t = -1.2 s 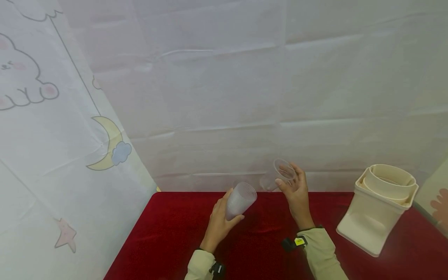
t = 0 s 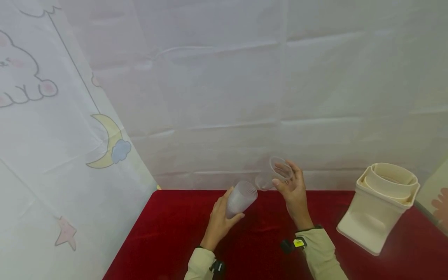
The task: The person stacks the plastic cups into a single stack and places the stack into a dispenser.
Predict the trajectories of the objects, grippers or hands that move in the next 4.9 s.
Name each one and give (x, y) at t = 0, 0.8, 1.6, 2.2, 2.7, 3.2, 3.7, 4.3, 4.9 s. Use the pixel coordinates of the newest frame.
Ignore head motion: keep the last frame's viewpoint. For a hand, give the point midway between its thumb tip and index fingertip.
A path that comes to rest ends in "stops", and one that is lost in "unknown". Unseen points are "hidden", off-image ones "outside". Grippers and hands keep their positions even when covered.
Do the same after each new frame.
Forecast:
clear plastic cup: (273, 174) (266, 176) (260, 179) (258, 182) (256, 183) (254, 185) (253, 185) (251, 187) (249, 188)
right hand: (286, 171) (277, 175) (272, 177) (268, 179) (267, 180) (265, 181) (264, 182) (261, 184) (258, 188)

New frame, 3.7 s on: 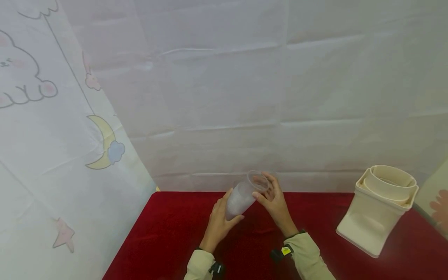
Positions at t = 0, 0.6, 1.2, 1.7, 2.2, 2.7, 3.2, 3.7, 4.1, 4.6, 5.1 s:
clear plastic cup: (253, 187) (251, 189) (248, 190) (246, 191) (244, 193) hidden hidden hidden hidden hidden hidden
right hand: (264, 184) (260, 186) (257, 189) (255, 191) (253, 194) (254, 194) (260, 191) (267, 189) (268, 190) (265, 187) (263, 187)

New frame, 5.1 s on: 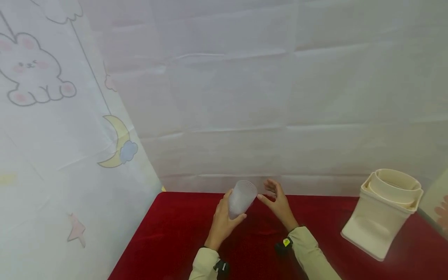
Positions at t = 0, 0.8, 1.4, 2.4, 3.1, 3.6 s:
right hand: (269, 189) (261, 190) (256, 189) (258, 187) (265, 187) (269, 187)

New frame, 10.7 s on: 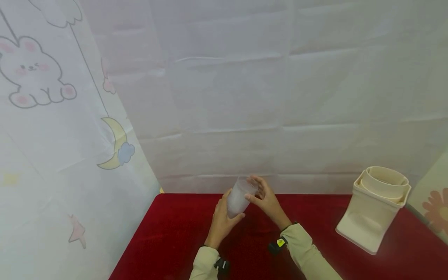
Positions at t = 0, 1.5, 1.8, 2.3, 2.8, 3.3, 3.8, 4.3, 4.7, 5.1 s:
stack of translucent plastic cups: (239, 198) (241, 199) (241, 200) (243, 200) (246, 200) (249, 198) (254, 195) (260, 193) (265, 192) (269, 191)
left hand: (242, 203) (243, 200) (242, 199) (244, 199) (247, 197) (249, 196) (254, 193) (261, 190) (265, 188) (270, 187)
right hand: (254, 187) (253, 197) (253, 197) (255, 196) (259, 194) (262, 192) (266, 189) (273, 187) (278, 186) (283, 185)

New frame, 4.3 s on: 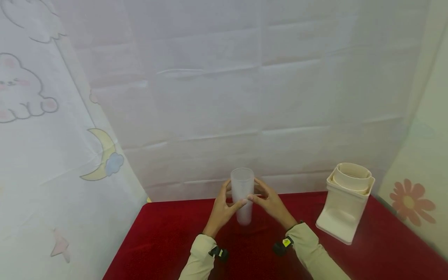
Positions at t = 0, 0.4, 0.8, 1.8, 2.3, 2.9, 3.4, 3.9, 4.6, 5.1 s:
stack of translucent plastic cups: (243, 194) (247, 192) (251, 191) (265, 189) (276, 187) (281, 185) (288, 183) (299, 180) (312, 176) (319, 171)
left hand: (243, 190) (247, 188) (252, 187) (264, 185) (275, 182) (282, 180) (290, 177) (301, 173) (312, 167) (320, 162)
right hand: (255, 187) (260, 186) (264, 185) (278, 184) (289, 182) (296, 179) (305, 177) (317, 174) (328, 168) (338, 162)

